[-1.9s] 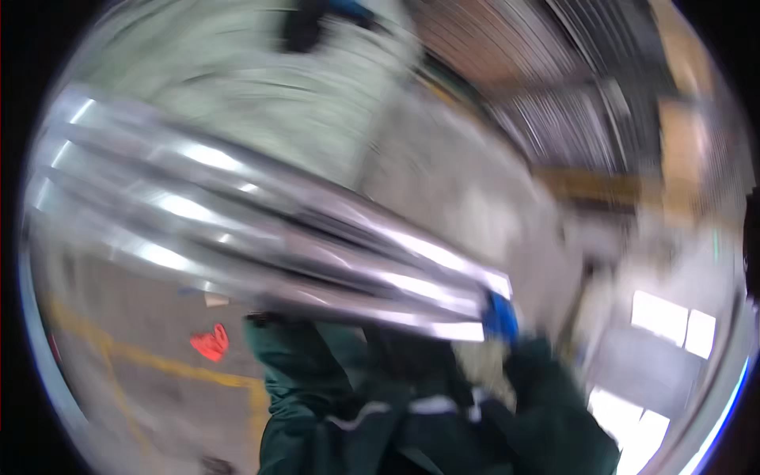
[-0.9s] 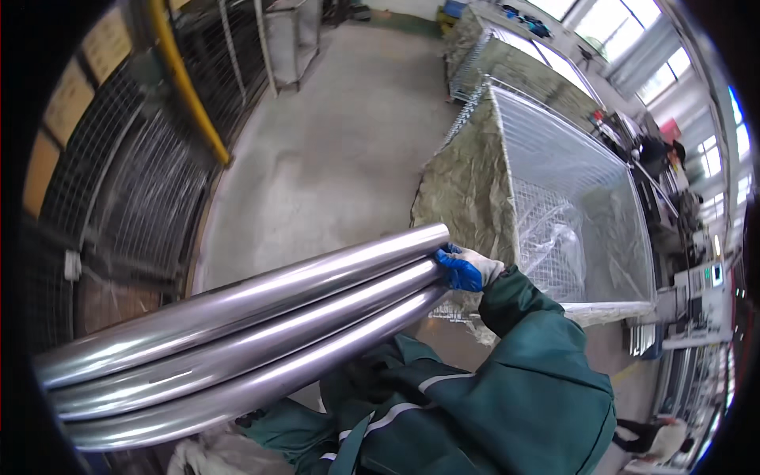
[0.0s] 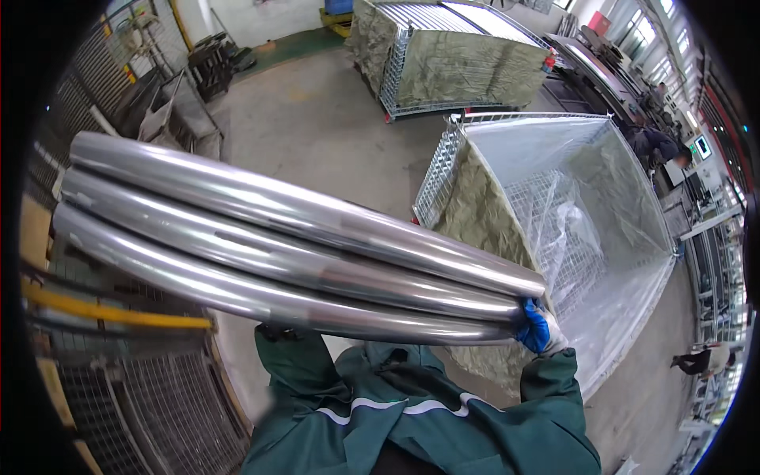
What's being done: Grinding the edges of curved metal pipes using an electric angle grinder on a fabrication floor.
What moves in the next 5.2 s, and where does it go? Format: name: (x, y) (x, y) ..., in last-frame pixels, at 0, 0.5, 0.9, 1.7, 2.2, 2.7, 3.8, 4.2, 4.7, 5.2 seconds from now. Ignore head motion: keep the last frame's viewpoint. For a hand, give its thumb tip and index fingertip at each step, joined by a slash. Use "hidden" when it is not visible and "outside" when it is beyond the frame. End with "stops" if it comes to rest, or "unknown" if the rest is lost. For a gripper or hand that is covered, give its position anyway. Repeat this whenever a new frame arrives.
bundle of three shiny steel pipes: (297, 259) (360, 10) outside outside outside outside outside outside outside outside
left hand: (234, 274)/(258, 240) (327, 47)/(338, 39) (391, 0)/outside outside outside (449, 1)/(459, 3) outside outside outside outside
right hand: (526, 302)/(518, 288) (472, 71)/(471, 73) (472, 37)/(473, 40) (505, 4)/(506, 8) outside/(495, 3) (491, 3)/(490, 6) outside outside (466, 0)/(463, 6) (473, 4)/(469, 5)

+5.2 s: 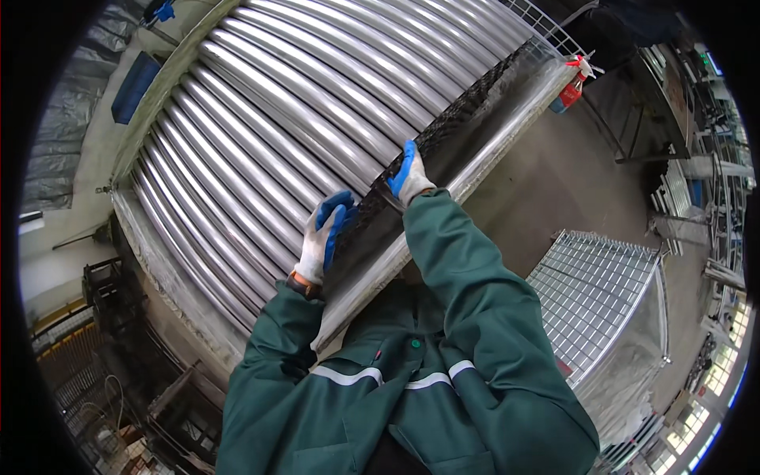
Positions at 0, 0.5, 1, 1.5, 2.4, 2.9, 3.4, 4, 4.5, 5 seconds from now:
bundle of three shiny steel pipes: (311, 104) (396, 107) (396, 107) hidden hidden hidden hidden hidden hidden hidden
left hand: (340, 210)/(347, 197) (471, 235)/(475, 218) (569, 408)/(570, 403) (563, 437)/(565, 434) (561, 428)/(563, 427) (579, 424)/(580, 424) (597, 402)/(596, 401) (634, 372)/(634, 371) (660, 338)/(659, 337) (684, 291)/(684, 291)
right hand: (409, 138)/(393, 143) (520, 185)/(504, 170) (535, 409)/(536, 406) (536, 439)/(537, 438) (535, 445)/(536, 444) (552, 434)/(554, 433) (591, 410)/(592, 409) (615, 380)/(615, 381) (657, 337)/(656, 338) (693, 297)/(692, 296)

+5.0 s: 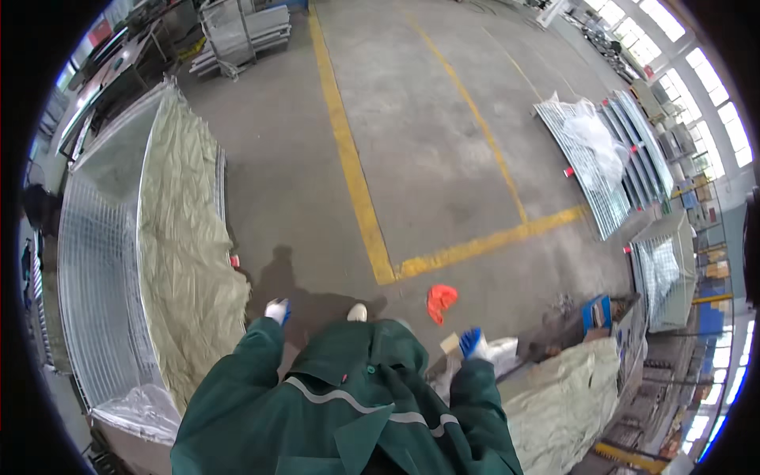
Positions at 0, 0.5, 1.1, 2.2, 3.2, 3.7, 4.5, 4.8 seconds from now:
left hand: (279, 299)/(284, 301) (407, 78)/(406, 83) (384, 7)/(385, 9) outside outside outside (264, 10)/(264, 12) (265, 29)/(264, 31)
right hand: (475, 320)/(468, 319) (504, 99)/(501, 102) (459, 31)/(458, 32) outside outside outside (277, 6)/(278, 7) (273, 25)/(276, 26)

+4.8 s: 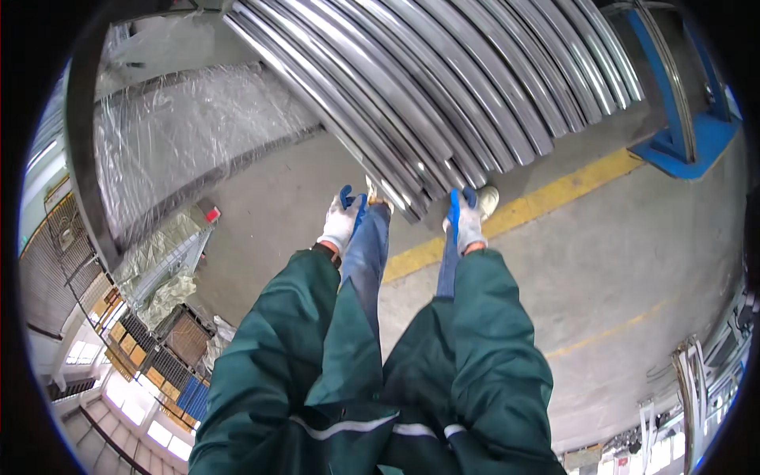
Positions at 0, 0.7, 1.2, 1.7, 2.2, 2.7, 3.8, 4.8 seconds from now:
bundle of three shiny steel pipes: (356, 97) (356, 97) (385, 89) (419, 73) (428, 69) (397, 72) (249, 274) outside
left hand: (356, 193)/(346, 183) (376, 125)/(361, 130) (373, 94)/(357, 102) (433, 45)/(416, 55) (447, 36)/(426, 41) (407, 59)/(399, 52) (160, 458)/outside outside
right hand: (457, 186)/(467, 190) (432, 163)/(435, 173) (444, 160)/(442, 169) (501, 137)/(497, 146) (505, 111)/(500, 119) (476, 91)/(470, 103) outside outside

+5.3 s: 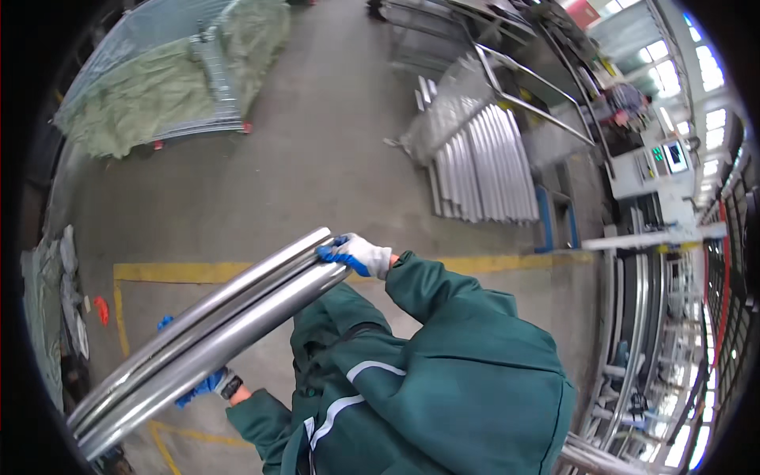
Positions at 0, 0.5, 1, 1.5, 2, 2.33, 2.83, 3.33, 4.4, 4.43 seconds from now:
bundle of three shiny steel pipes: (214, 332) (274, 418) (269, 412) (247, 391) (230, 365) (232, 355) (239, 350) (230, 354) stops
black cloth rag: hidden hidden hidden (198, 354) (198, 354) (198, 354) (198, 354) (198, 354) (217, 347) (217, 351)
left hand: (174, 364)/(166, 315) (269, 428)/(263, 416) (267, 420)/(261, 412) (244, 400)/(238, 390) (231, 377)/(226, 367) (235, 366)/(230, 359) (238, 362)/(240, 359) (234, 362)/(226, 364) (234, 371)/(223, 372) (233, 371)/(223, 372)
right hand: (330, 259)/(321, 257) (310, 402)/(310, 400) (297, 395)/(297, 393) (268, 370)/(269, 368) (246, 343)/(248, 340) (236, 327)/(237, 325) (236, 317)/(238, 316) (225, 320)/(222, 313) (228, 336)/(221, 334) (227, 341)/(221, 338)

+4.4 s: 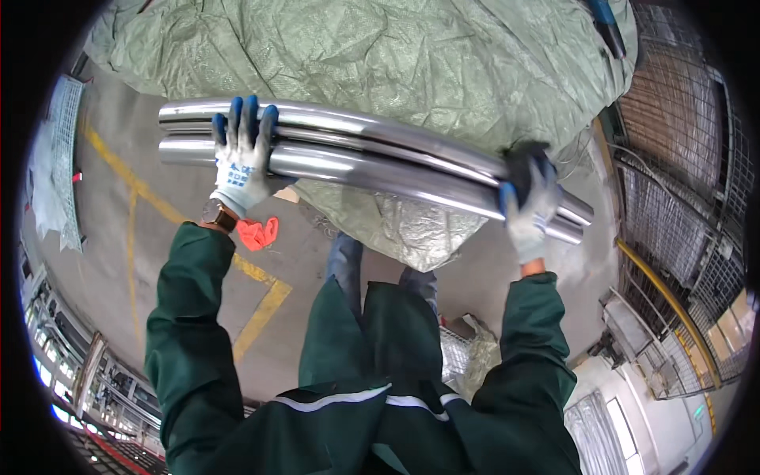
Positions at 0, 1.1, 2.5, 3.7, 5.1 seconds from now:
bundle of three shiny steel pipes: (378, 152) (395, 130) (367, 130) (369, 148) (376, 162)
black cloth rag: (526, 169) (373, 96) (432, 106) (207, 113) (253, 116)
left hand: (295, 168)/(277, 107) (246, 136)/(227, 79) (187, 106)/(195, 95) (220, 142)/(229, 126) (211, 138)/(217, 127)
right hand: (507, 184)/(529, 158) (328, 123)/(330, 98) (432, 143)/(461, 123) (280, 134)/(286, 94) (263, 155)/(266, 123)

